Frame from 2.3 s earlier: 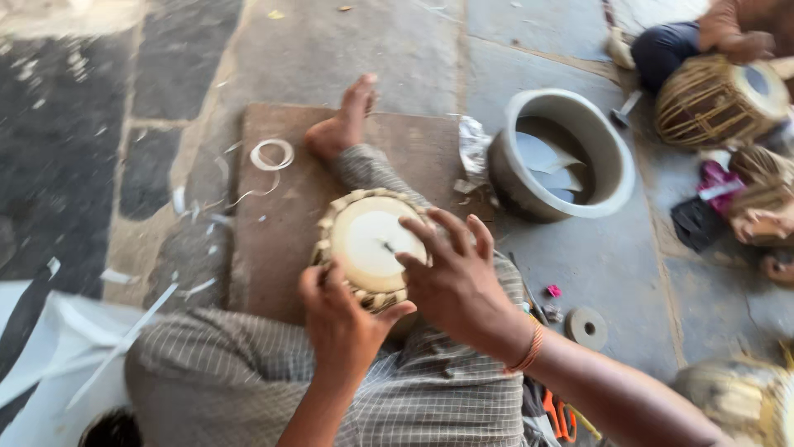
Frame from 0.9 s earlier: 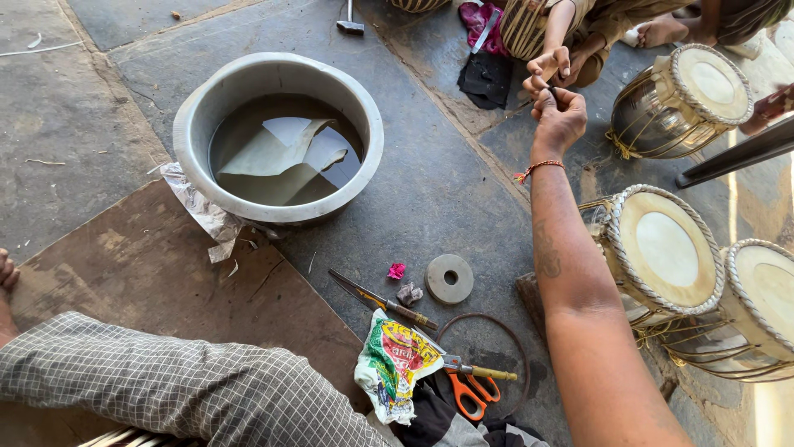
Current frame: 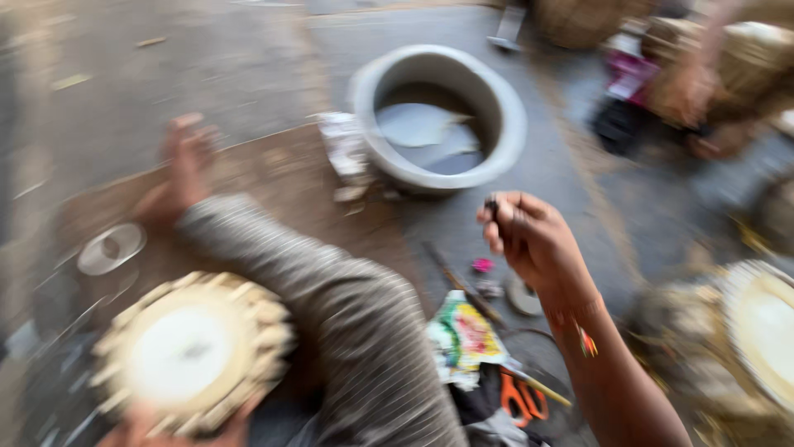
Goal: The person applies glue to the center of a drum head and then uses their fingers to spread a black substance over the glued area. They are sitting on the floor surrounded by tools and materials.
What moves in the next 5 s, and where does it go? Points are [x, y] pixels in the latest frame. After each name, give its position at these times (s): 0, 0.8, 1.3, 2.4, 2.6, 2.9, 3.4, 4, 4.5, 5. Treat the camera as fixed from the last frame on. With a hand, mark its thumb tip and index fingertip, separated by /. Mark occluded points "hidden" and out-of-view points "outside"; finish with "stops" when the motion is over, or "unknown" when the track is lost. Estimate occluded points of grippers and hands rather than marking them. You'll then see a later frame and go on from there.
small tabla drum with leather lacing: [192, 354] [244, 357] [248, 352] [252, 358] stops
left hand: [185, 217]/[145, 216] outside/[254, 446] [172, 401]/[157, 365] outside outside outside outside outside outside outside
right hand: [506, 206]/[494, 206] [246, 370]/[236, 339] [242, 402]/[240, 366] [278, 388]/[258, 366] [304, 394]/[302, 375] outside/[286, 440] outside outside outside outside/[204, 433]

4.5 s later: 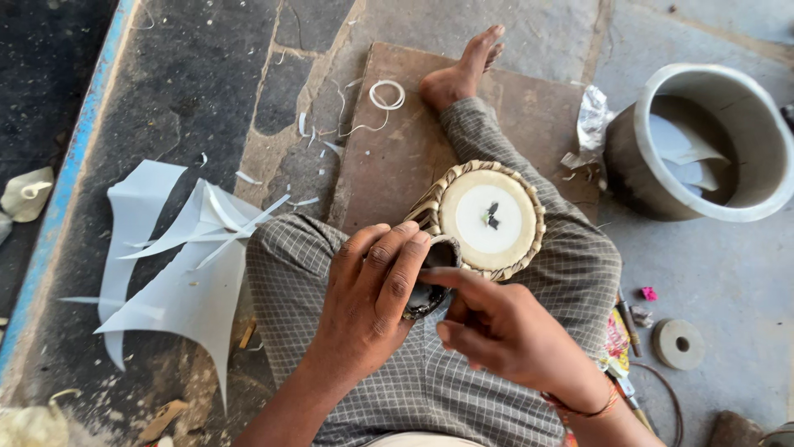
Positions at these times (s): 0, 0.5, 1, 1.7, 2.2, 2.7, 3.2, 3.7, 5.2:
small jar of black paste: [428, 273] [472, 216] [325, 140] [229, 322] [274, 183] [299, 182] stops
left hand: [421, 282]/[421, 236] [489, 258]/[466, 170] [354, 185]/[293, 127] [251, 336]/[204, 325] [293, 208]/[257, 167] [280, 212]/[268, 152] [490, 173]/[491, 162] [486, 172]/[490, 168] [485, 168]/[490, 161]
right hand: [442, 333]/[422, 278] [535, 260]/[502, 233] [510, 228]/[504, 210] [499, 243]/[496, 219] [501, 240]/[499, 211] [494, 245]/[493, 217] [492, 243]/[491, 214] [491, 243]/[489, 212] [497, 242]/[498, 217]

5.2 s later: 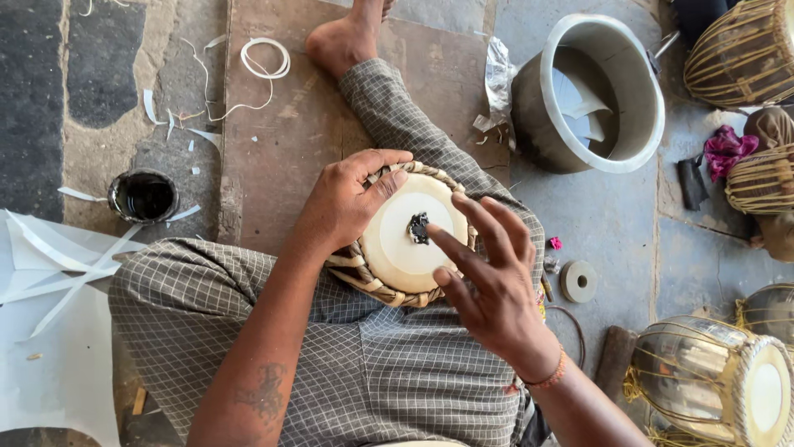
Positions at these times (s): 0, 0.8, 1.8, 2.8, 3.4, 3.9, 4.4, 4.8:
left hand: [404, 173]/[407, 157] [404, 178]/[406, 162] [401, 174]/[403, 160] [410, 176]/[423, 164] stops
right hand: [432, 275]/[428, 238] [426, 279]/[423, 243] [428, 286]/[423, 240] [424, 297]/[418, 239] [422, 297]/[416, 239] [430, 291]/[421, 235] [437, 282]/[423, 232] [444, 287]/[430, 241]

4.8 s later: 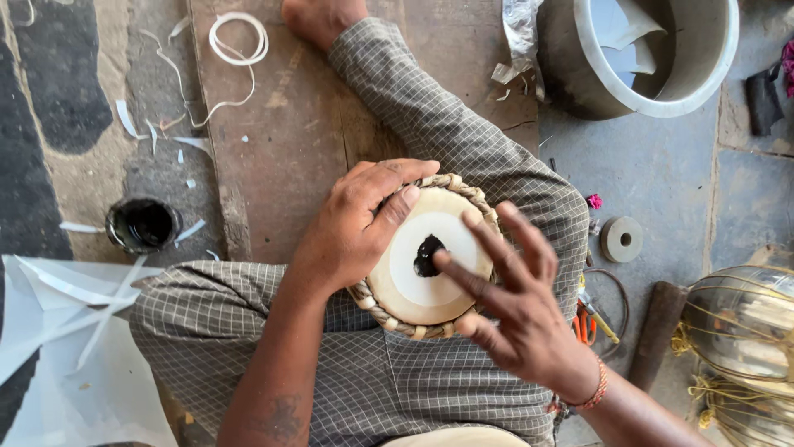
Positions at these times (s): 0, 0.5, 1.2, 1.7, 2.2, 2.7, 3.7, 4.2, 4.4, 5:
left hand: [415, 190]/[429, 165] [413, 191]/[429, 165] [413, 189]/[428, 164] [416, 190]/[431, 167] [416, 193]/[432, 166] [416, 192]/[430, 164] [419, 179]/[430, 147] [434, 183]/[450, 166] stops
right hand: [463, 329]/[444, 262] [455, 331]/[439, 260] [450, 336]/[439, 266] [443, 328]/[432, 255] [442, 335]/[432, 259] [430, 352]/[424, 269] [451, 320]/[450, 246] [439, 329]/[439, 254] stops

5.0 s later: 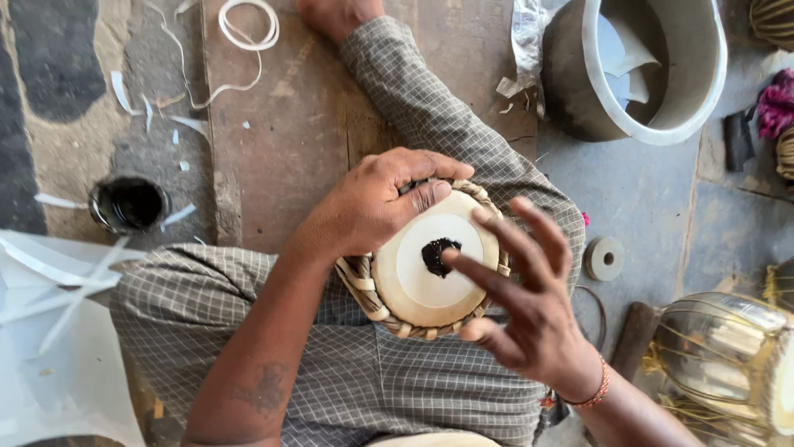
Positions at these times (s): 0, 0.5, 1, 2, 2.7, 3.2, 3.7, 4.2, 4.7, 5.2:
right hand: [455, 330]/[447, 251] [448, 327]/[447, 256] [445, 328]/[446, 257] [435, 321]/[439, 253] [439, 326]/[445, 254] [438, 326]/[441, 251] [447, 327]/[452, 250] [461, 331]/[458, 248] [456, 340]/[452, 248] [449, 332]/[447, 248]

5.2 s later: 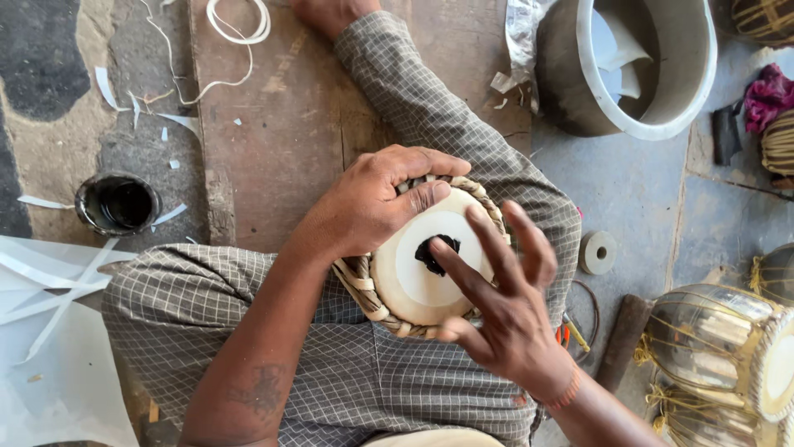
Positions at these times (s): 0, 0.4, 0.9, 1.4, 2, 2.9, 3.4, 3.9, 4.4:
left hand: [454, 188]/[463, 164] [453, 189]/[465, 166] [451, 187]/[464, 165] [452, 188]/[465, 163] [451, 186]/[464, 164] [452, 186]/[462, 165] [437, 166]/[447, 158] [437, 173]/[442, 158] [438, 177]/[444, 159]
right hand: [445, 332]/[442, 247] [447, 333]/[441, 245] [435, 344]/[434, 255] [438, 350]/[436, 258] [446, 345]/[443, 257] [473, 342]/[458, 259] [472, 345]/[461, 254] [488, 333]/[464, 247] [448, 341]/[434, 250]

